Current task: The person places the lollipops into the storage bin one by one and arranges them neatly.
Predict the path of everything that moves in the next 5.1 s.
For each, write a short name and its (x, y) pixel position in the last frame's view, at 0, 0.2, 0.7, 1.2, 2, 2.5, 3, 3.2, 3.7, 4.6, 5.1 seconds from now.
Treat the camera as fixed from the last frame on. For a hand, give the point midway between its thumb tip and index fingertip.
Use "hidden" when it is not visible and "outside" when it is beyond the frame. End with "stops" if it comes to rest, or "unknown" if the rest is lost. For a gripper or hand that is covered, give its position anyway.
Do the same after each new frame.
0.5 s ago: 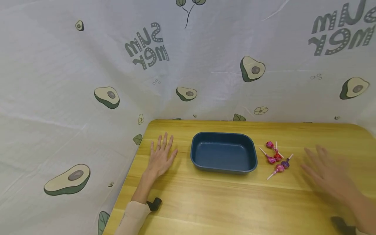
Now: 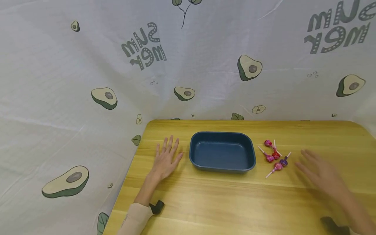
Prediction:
purple lollipop: (284, 162) (284, 162) (284, 162) (284, 162) (284, 159) (287, 154) (273, 146) (265, 144) (249, 142) (211, 150) (204, 155)
left hand: (187, 147) (189, 148) (195, 149) (198, 149) unknown
right hand: (309, 157) (306, 159) (300, 164) (295, 165) (292, 162) (295, 158) (284, 148) (278, 146) (258, 142) (218, 147) (209, 152)

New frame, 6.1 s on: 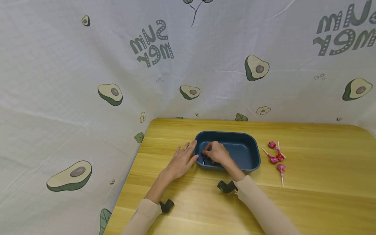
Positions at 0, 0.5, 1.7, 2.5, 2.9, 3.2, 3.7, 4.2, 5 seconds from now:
red lollipop: hidden hidden hidden (280, 153) (279, 151) (273, 143) (251, 138) (231, 140) (215, 151)
right hand: (211, 153) (214, 151) (284, 147) (290, 159) (288, 157) (281, 148) (260, 138) (241, 140) (223, 150)

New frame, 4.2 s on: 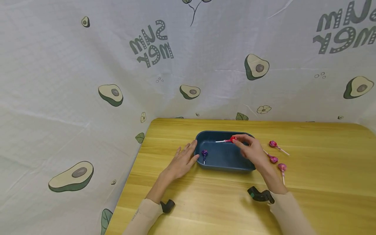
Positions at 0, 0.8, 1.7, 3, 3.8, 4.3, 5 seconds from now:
red lollipop: (231, 140) (216, 150) (210, 154) (208, 153) (211, 151) (207, 151) (207, 152)
right hand: (241, 139) (223, 149) (217, 153) stops

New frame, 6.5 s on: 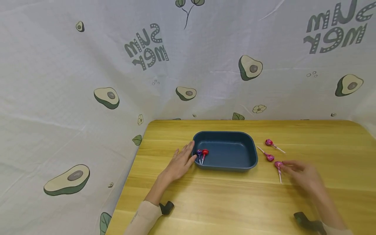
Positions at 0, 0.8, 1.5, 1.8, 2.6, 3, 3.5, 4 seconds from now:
light pink lollipop: (278, 166) (278, 166) (272, 153) (253, 144) (214, 150) (213, 153) stops
right hand: (291, 164) (289, 164) (282, 153) (262, 144) (221, 150) (220, 154) stops

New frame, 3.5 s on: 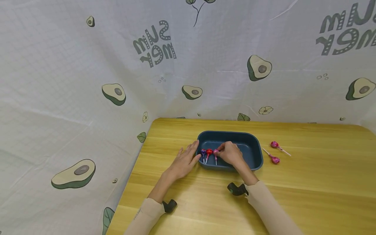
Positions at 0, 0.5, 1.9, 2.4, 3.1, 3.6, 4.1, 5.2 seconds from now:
pink lollipop: (275, 159) (275, 159) (275, 159) (275, 159) (274, 156) (276, 153) (284, 141) (231, 146)
right hand: (223, 154) (224, 153) (275, 139) (284, 158) (285, 161) (286, 157) (291, 143) (239, 144)

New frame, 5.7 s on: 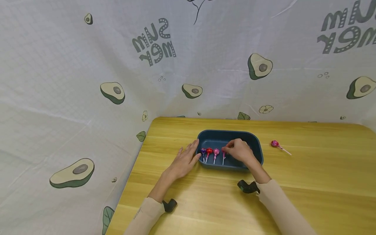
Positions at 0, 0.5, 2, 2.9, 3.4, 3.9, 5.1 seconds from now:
magenta lollipop: (276, 144) (276, 144) (276, 144) (276, 144) (275, 143) (274, 141) (234, 145)
right hand: (232, 150) (231, 153) (250, 137) (285, 140) (283, 144) (280, 142) (241, 146)

